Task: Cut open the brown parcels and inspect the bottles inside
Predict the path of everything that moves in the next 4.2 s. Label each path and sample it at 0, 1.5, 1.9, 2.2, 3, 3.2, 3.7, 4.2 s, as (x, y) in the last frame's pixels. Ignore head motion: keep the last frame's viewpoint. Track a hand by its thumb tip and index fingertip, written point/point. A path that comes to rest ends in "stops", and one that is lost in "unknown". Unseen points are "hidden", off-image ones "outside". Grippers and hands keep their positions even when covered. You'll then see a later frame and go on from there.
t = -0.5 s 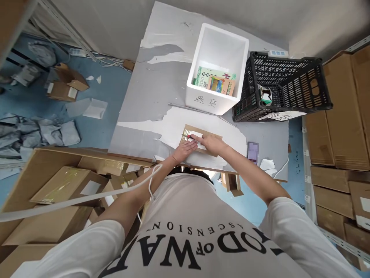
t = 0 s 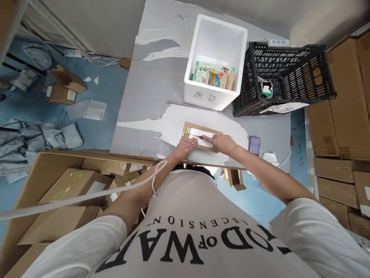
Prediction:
red and black utility knife: (205, 138) (229, 153) (228, 154) (232, 155) (226, 154) (225, 151) (219, 119) (230, 147)
left hand: (191, 147)/(198, 145) (199, 150)/(201, 127) (199, 150)/(201, 127) (199, 149)/(201, 126) (188, 123)/(187, 118) (188, 128)/(187, 124) (191, 156)/(189, 153) (186, 135)/(184, 131)
right hand: (216, 143)/(203, 137) (228, 158)/(230, 149) (228, 159)/(229, 149) (231, 161)/(230, 150) (226, 154)/(223, 153) (225, 150)/(223, 149) (217, 119)/(218, 120) (228, 147)/(226, 147)

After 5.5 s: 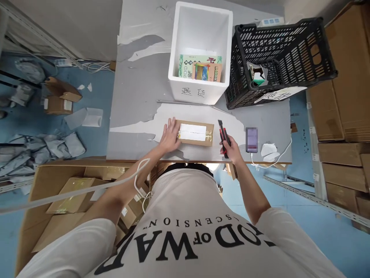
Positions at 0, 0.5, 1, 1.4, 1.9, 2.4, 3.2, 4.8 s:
red and black utility knife: (224, 138) (219, 145) (220, 143) (221, 146) (234, 151) (222, 140) (220, 145) (220, 145)
left hand: (180, 141)/(179, 123) (192, 146)/(189, 122) (193, 146)/(189, 123) (193, 146)/(189, 124) (193, 145)/(189, 123) (189, 152)/(192, 141) (190, 157)/(192, 141) (173, 136)/(180, 125)
right hand: (222, 139)/(223, 133) (219, 150)/(222, 139) (221, 150)/(222, 139) (225, 154)/(221, 141) (232, 158)/(235, 148) (222, 145)/(226, 136) (195, 117)/(196, 118) unknown

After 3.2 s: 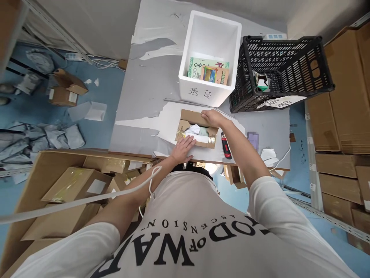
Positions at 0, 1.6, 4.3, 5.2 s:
brown cardboard parcel: (197, 130) (201, 125) (201, 134) (199, 139)
crumpled white packing paper: (194, 130) (194, 130) (191, 120) (197, 113)
left hand: (192, 155)/(196, 140) (179, 132)/(186, 122) (189, 123)/(185, 124) (193, 117)/(192, 115)

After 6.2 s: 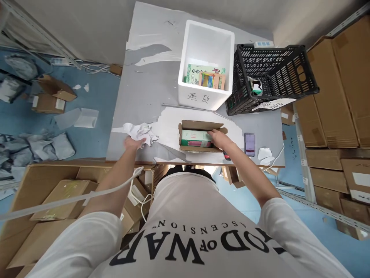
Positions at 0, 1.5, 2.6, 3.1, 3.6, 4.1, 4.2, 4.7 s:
brown cardboard parcel: (201, 136) (200, 128) (199, 110) stops
green and white product box: (197, 138) (201, 127) (204, 147) (206, 143) stops
right hand: (213, 141)/(208, 136) (200, 133)/(200, 124) (202, 156)/(202, 145) (209, 152)/(202, 149) (207, 146)/(205, 145) (213, 147)/(207, 144) (214, 147)/(208, 144) (203, 150)/(205, 141)

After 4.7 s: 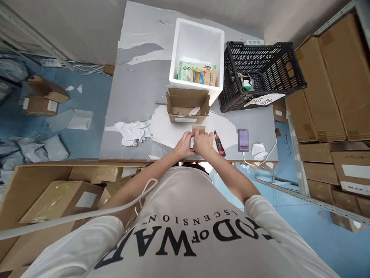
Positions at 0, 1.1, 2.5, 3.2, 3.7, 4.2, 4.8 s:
green and white product box: (196, 139) (184, 126) (184, 130) stops
cream white bottle: hidden (217, 125) (212, 134) (208, 131) (213, 132) (215, 132) (209, 132)
left hand: (198, 152)/(196, 136) (190, 136)/(179, 117) (200, 149)/(205, 142) (207, 155)/(194, 139) (197, 148)/(204, 147) (206, 160)/(199, 143) (204, 158)/(194, 144)
right hand: (196, 145)/(198, 136) (233, 136)/(237, 121) (224, 113)/(225, 110) (223, 113)/(219, 106) (235, 113)/(224, 102) (227, 120)/(220, 105) (225, 124)/(231, 104)

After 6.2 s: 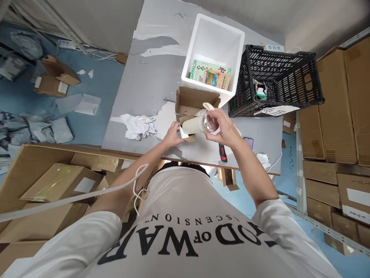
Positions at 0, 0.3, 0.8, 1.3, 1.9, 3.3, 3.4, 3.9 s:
green and white product box: (186, 134) (185, 133) (187, 133) (187, 132) (190, 130) (348, 71) (331, 71) (268, 88)
cream white bottle: (198, 124) (195, 127) (188, 131) hidden hidden hidden hidden hidden
left hand: (189, 141)/(184, 126) (188, 139)/(183, 125) (190, 140)/(186, 125) (189, 139)/(187, 124) (187, 135)/(188, 124) (184, 140)/(183, 133) (184, 142)/(182, 136) (176, 145)/(174, 142)
right hand: (203, 133)/(203, 115) (199, 136)/(193, 117) (194, 133)/(187, 128) (190, 140)/(186, 131) (193, 136)/(193, 125) (354, 74)/outside (342, 68)/outside (264, 89)/(276, 84)

